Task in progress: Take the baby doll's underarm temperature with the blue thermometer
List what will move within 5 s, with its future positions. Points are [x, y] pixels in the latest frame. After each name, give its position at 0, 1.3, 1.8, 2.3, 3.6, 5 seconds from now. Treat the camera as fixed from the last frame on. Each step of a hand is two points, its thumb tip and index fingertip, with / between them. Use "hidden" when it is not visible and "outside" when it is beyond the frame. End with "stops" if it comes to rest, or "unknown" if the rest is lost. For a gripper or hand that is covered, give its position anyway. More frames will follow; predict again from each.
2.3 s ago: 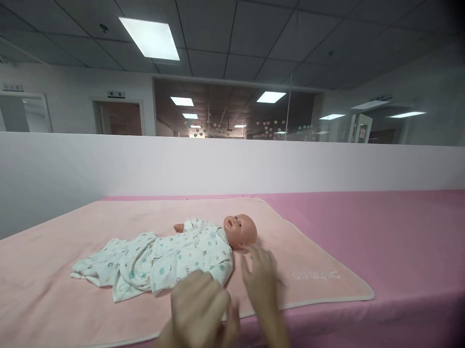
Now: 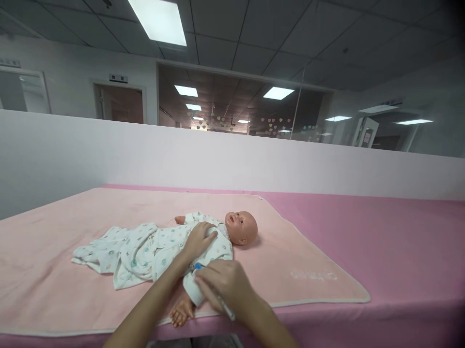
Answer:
blue-capped thermometer: [214, 290] [266, 271] stops
left hand: [217, 232]/[219, 228] [210, 233]/[218, 226] [210, 232]/[218, 226] [211, 230]/[217, 227] [197, 235]/[198, 236] [197, 237]/[201, 231]
right hand: [203, 281]/[199, 286] [221, 229]/[213, 226] [221, 229]/[214, 228] [216, 233]/[213, 222] [203, 232]/[202, 234] [202, 234]/[201, 236]

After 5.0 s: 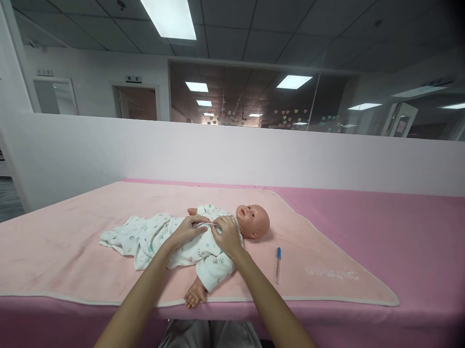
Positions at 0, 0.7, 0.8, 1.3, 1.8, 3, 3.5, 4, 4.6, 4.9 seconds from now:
blue-capped thermometer: [278, 265] [278, 265] [278, 265] [278, 265] [278, 265] [278, 265] [278, 265] [278, 265] [243, 220] hidden
left hand: [208, 228]/[212, 223] [209, 226]/[211, 225] [208, 226]/[210, 225] [190, 227]/[186, 236] [189, 233]/[190, 233] [192, 231]/[195, 230] [191, 228]/[189, 235] [220, 213]/[221, 214] [213, 208]/[215, 217] [213, 208]/[216, 215]
right hand: [213, 225]/[212, 227] [214, 225]/[212, 228] [214, 226]/[212, 228] [216, 223]/[213, 225] [218, 222]/[215, 224] [219, 222]/[215, 224] [219, 225]/[216, 218] [274, 276]/[279, 273] [254, 222]/[249, 218] [225, 212]/[219, 211]

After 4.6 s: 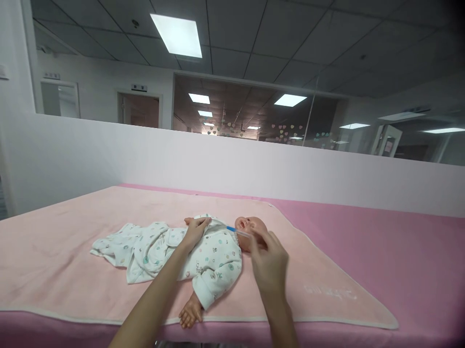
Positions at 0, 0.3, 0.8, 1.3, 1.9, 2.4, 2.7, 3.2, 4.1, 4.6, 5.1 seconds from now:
left hand: [213, 219]/[214, 228] [212, 219]/[215, 227] [211, 217]/[210, 217] [210, 224]/[203, 230] [210, 229]/[205, 221] [211, 238]/[207, 218] [211, 231]/[206, 219] [210, 224]/[202, 234] [209, 225]/[202, 230] stops
right hand: [254, 235]/[249, 231] [224, 224]/[217, 222] [226, 230]/[218, 227] [234, 222]/[227, 217] [264, 218]/[262, 223] [260, 222]/[255, 224] [259, 221]/[254, 222] [260, 223]/[255, 223] [260, 224]/[253, 219] [261, 221]/[256, 217] [261, 220]/[256, 220]

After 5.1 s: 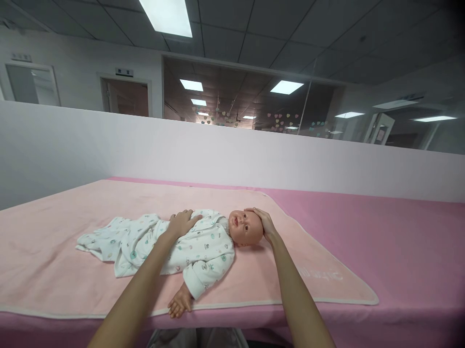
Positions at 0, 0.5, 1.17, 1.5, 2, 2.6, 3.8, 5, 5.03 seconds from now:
left hand: [201, 216]/[195, 219] [201, 216]/[195, 218] [201, 216]/[195, 219] [201, 216]/[195, 219] [200, 216]/[195, 218] [201, 216]/[195, 218] [205, 216]/[207, 207] [196, 209]/[195, 219] [197, 210]/[196, 220]
right hand: [254, 209]/[248, 209] [253, 210]/[248, 211] [253, 209]/[249, 207] [254, 209]/[250, 209] [254, 210]/[250, 212] [255, 210]/[250, 213] [220, 207]/[217, 207] [224, 205]/[221, 204] [225, 204]/[222, 203]

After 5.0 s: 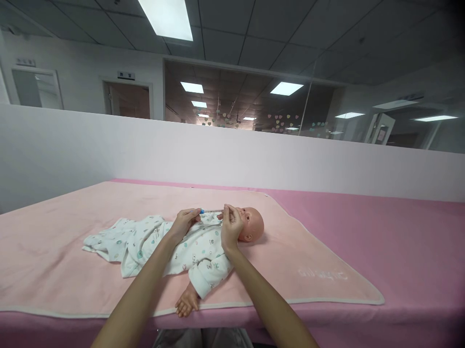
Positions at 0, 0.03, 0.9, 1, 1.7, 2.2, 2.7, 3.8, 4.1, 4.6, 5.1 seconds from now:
blue-capped thermometer: [214, 212] [213, 211] [272, 269] stops
left hand: [201, 211]/[200, 221] [202, 211]/[200, 221] [219, 225]/[223, 220] [218, 224]/[223, 219] [218, 219]/[221, 220] [221, 223]/[223, 224] [216, 224]/[221, 224] [215, 225]/[220, 224] [215, 223]/[219, 225] [215, 223]/[219, 225] [213, 225]/[217, 221]
right hand: [229, 207]/[226, 205] [230, 205]/[226, 204] [237, 230]/[231, 230] [225, 225]/[220, 225] [224, 224]/[221, 225] [224, 227]/[219, 227] [221, 226]/[217, 226] [222, 225]/[219, 222] [223, 225]/[218, 223] [225, 225]/[217, 224] [220, 226]/[216, 226]

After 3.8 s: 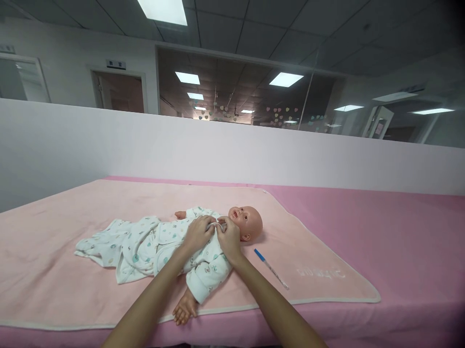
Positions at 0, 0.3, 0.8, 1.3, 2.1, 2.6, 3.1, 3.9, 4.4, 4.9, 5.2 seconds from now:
left hand: [213, 226]/[218, 224] [213, 224]/[217, 225] [212, 223]/[216, 226] [210, 226]/[215, 222] [199, 213]/[202, 210] [202, 231]/[202, 231] [198, 233]/[201, 231] [198, 230]/[199, 232] [197, 231]/[198, 231] [197, 229]/[200, 225] [193, 225]/[195, 224]
right hand: [220, 226]/[216, 222] [221, 226]/[215, 224] [222, 226]/[215, 225] [218, 226]/[214, 226] [218, 225]/[215, 225] [211, 229]/[204, 225] [205, 232]/[198, 229] [203, 229]/[197, 225] [204, 226]/[199, 225] [203, 231]/[198, 231] [201, 232]/[197, 230]

